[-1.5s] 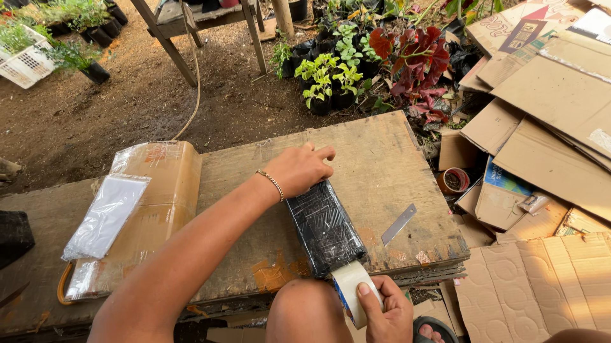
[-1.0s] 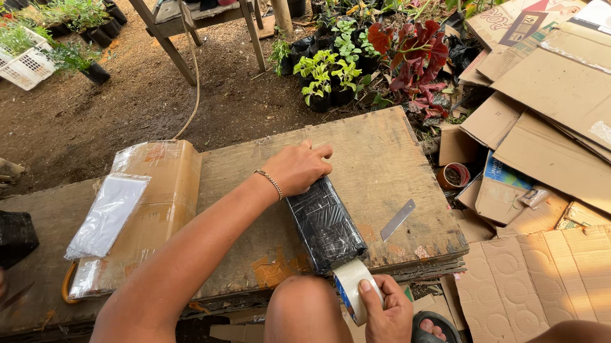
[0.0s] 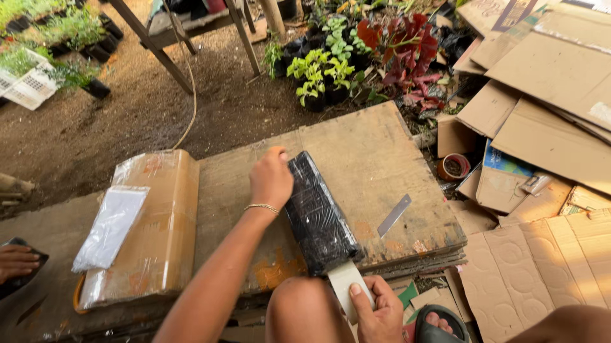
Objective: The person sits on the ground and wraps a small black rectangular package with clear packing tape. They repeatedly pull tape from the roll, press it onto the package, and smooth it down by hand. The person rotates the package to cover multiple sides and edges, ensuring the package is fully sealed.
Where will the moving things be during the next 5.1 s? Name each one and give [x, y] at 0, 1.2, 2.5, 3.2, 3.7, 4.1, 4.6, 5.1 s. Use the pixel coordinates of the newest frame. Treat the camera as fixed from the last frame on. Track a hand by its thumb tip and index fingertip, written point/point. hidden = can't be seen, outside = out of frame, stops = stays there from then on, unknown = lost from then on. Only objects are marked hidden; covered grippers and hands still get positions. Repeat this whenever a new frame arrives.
black plastic-wrapped package: [320, 215] [316, 208] [317, 222] [289, 225] [287, 233] [300, 232] [297, 216] [304, 204]
clear packing tape roll: [351, 292] [349, 282] [328, 190] [358, 198] [327, 221] [343, 220] [326, 219] [333, 232]
left hand: [284, 156]/[284, 151] [330, 251]/[354, 191] [321, 251]/[293, 172] [293, 265]/[266, 173] [315, 262]/[270, 164] [306, 247]/[286, 165] [279, 202]/[301, 155] [295, 142]/[297, 123]
right hand: [355, 287]/[353, 286] [351, 271]/[347, 273] [297, 168]/[328, 185] [324, 179]/[363, 196] [300, 187]/[326, 206] [328, 181]/[351, 210] [330, 226]/[321, 217] [327, 231]/[326, 234]

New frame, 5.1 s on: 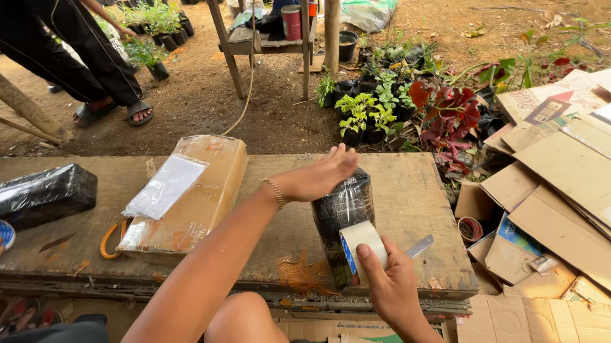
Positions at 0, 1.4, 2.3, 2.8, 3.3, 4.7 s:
black plastic-wrapped package: [342, 219] [343, 223] [342, 221] [348, 222] [344, 229] [347, 237]
clear packing tape roll: [364, 250] [364, 285] [360, 266] [362, 288] [369, 297] [380, 307]
left hand: [355, 163]/[352, 150] [378, 162]/[349, 149] [363, 158]/[362, 175] [369, 162]/[355, 175] [357, 170]/[339, 180] [352, 175]/[350, 186]
right hand: [361, 247]/[355, 250] [363, 285]/[363, 291] [357, 271]/[358, 271] [360, 288]/[361, 288] [367, 288]/[370, 297] [384, 297]/[383, 303]

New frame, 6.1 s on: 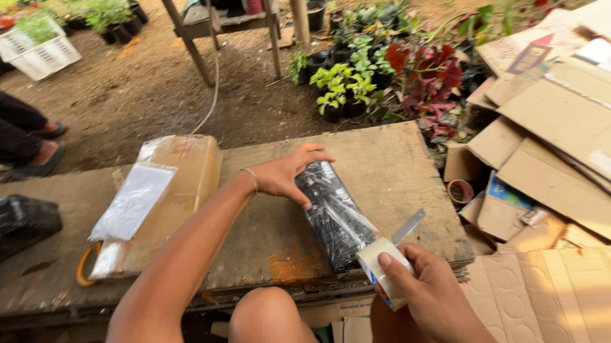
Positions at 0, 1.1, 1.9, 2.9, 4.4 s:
black plastic-wrapped package: [335, 214] [339, 224] [337, 229] stops
clear packing tape roll: [387, 272] [377, 295] [369, 310] [367, 315] [366, 313]
left hand: [305, 211]/[332, 161] [304, 212]/[325, 179] [302, 215]/[326, 182] stops
right hand: [383, 254]/[380, 263] [378, 289]/[374, 288] [368, 303]/[371, 303] [367, 311]/[367, 304] [367, 315]/[367, 307]

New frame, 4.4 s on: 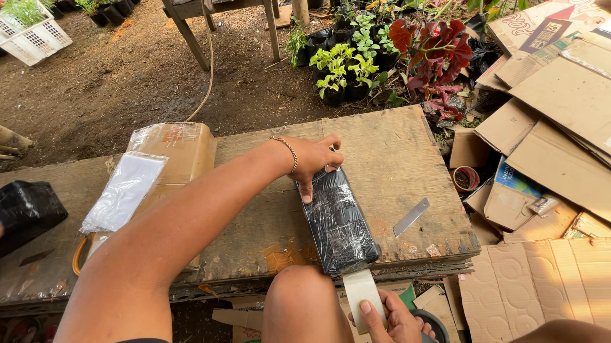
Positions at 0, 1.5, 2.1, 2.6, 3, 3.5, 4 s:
black plastic-wrapped package: [336, 218] [328, 205] [331, 221] [326, 205] [325, 199] [360, 240] [359, 230]
clear packing tape roll: [366, 302] [345, 294] [352, 304] [355, 296] [363, 290] [374, 186] [443, 238]
left hand: [300, 202]/[328, 171] [365, 224]/[320, 181] [337, 150]/[318, 155] [310, 275]/[385, 246] [342, 269]/[401, 253] [360, 250]/[378, 165] [350, 266]/[369, 182]
right hand: [366, 304]/[366, 295] [345, 294]/[346, 286] [354, 302]/[354, 293] [357, 295]/[354, 291] [369, 285]/[365, 285] [381, 161]/[387, 182] [415, 215]/[450, 232]

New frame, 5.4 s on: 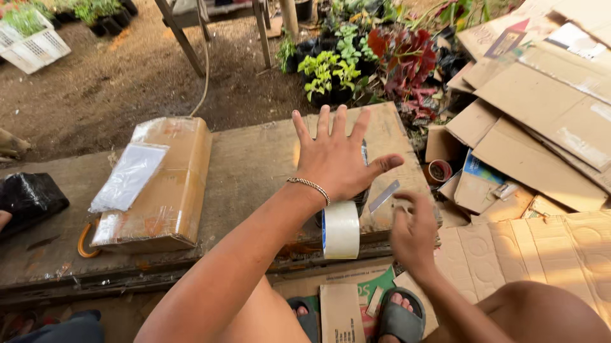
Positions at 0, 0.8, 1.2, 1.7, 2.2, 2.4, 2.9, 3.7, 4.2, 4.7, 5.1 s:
black plastic-wrapped package: [344, 191] [339, 169] [339, 169] [339, 169] [339, 169] [339, 169] [329, 172] [338, 185] stops
clear packing tape roll: [340, 230] [346, 223] [355, 227] [356, 227] [358, 229] [357, 228] [347, 251] [364, 186] [398, 199] [404, 201] [382, 155]
metal cutter blade: [384, 195] [402, 181] [373, 194] [358, 195] [408, 200] stops
left hand: [404, 162]/[364, 107] [342, 216]/[317, 195] [346, 215]/[329, 195] [348, 215]/[339, 197] [347, 219]/[340, 198] [347, 223]/[341, 201] [339, 233]/[342, 220] [310, 180]/[321, 181] [331, 201]/[327, 202] [344, 198]/[346, 187] [320, 160]/[330, 158]
right hand: [399, 209]/[398, 194] [409, 192]/[413, 175] [407, 208]/[380, 193] [389, 204]/[376, 198] [411, 174]/[417, 154] [358, 173]/[356, 122] [337, 207]/[328, 131] [369, 206]/[377, 173] [402, 212]/[414, 192] [414, 217]/[418, 193] [391, 197]/[384, 126]

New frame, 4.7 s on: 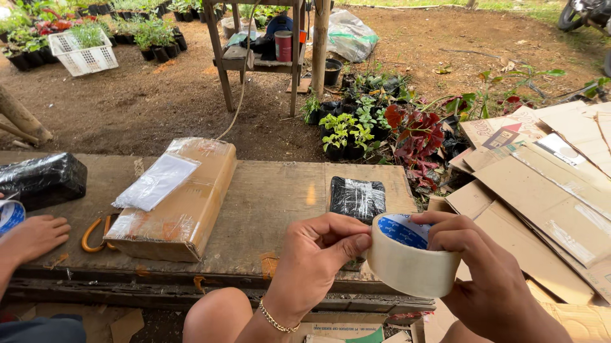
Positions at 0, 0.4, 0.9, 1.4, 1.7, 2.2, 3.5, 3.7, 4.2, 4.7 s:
black plastic-wrapped package: [357, 206] [357, 206] [357, 206] [357, 206] [357, 206] [350, 224] [358, 200] [368, 210] [370, 189] [371, 192]
clear packing tape roll: [413, 254] [399, 211] [394, 179] [387, 188] [384, 190] [385, 195] [379, 194] [384, 190] [416, 209] [428, 246]
left hand: [367, 237]/[369, 229] [350, 201]/[357, 201] [318, 189]/[321, 192] [337, 195]/[327, 203] [336, 199]/[333, 210] [333, 211]/[333, 234] [376, 248]/[329, 152] [386, 242]/[342, 147] [382, 235]/[333, 155] [375, 245]/[347, 166]
right hand: [425, 268]/[434, 244] [408, 245]/[411, 183] [394, 191]/[366, 142] [382, 194]/[357, 158] [383, 196]/[356, 165] [389, 196]/[363, 170] [389, 203]/[361, 168] [383, 188]/[366, 159] [392, 180]/[416, 200] [414, 226]/[438, 240]

